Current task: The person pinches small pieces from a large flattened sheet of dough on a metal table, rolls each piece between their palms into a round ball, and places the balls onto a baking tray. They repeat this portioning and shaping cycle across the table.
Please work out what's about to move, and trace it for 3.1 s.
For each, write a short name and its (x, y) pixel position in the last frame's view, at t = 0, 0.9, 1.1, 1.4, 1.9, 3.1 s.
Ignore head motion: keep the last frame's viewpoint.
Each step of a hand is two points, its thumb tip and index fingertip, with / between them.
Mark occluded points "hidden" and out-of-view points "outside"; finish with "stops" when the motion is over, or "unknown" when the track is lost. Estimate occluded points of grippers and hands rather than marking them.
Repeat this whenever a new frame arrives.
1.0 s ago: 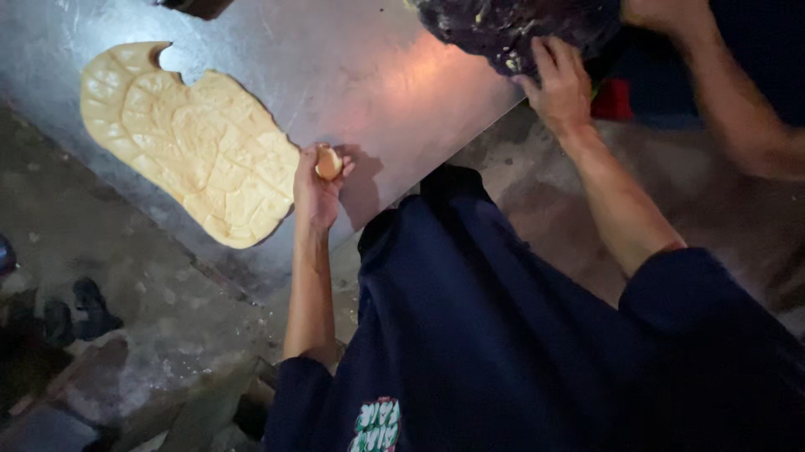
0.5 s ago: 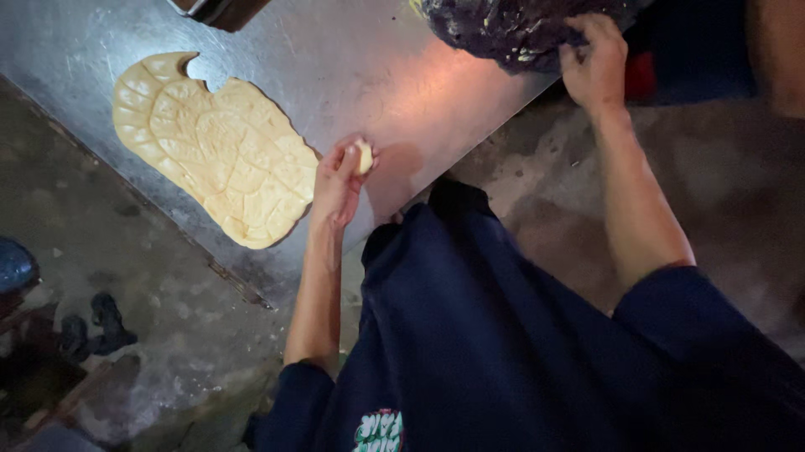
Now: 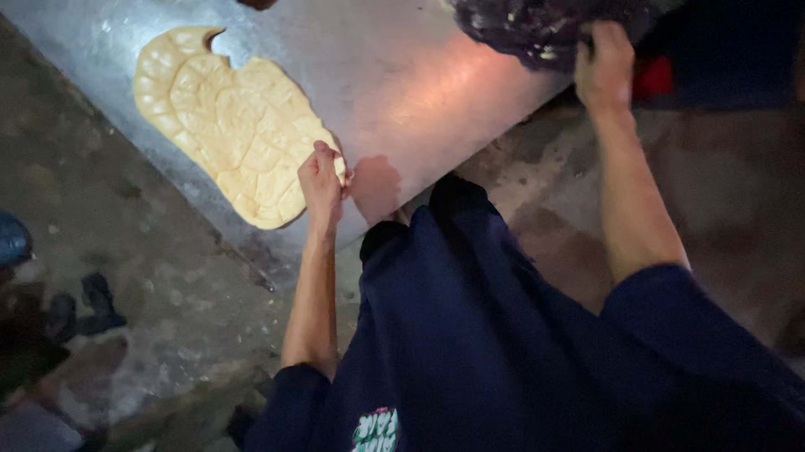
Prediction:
small piece of pale dough: (340, 167) (395, 122) (363, 137) (424, 89) (391, 101) (396, 128)
small lump of dark purple filling: hidden hidden hidden (439, 106) (387, 107) hidden
left hand: (320, 144)/(341, 162) (378, 89)/(383, 125) (344, 99)/(361, 132) (405, 96)/(416, 79) (386, 112)/(379, 86) (394, 131)/(389, 108)

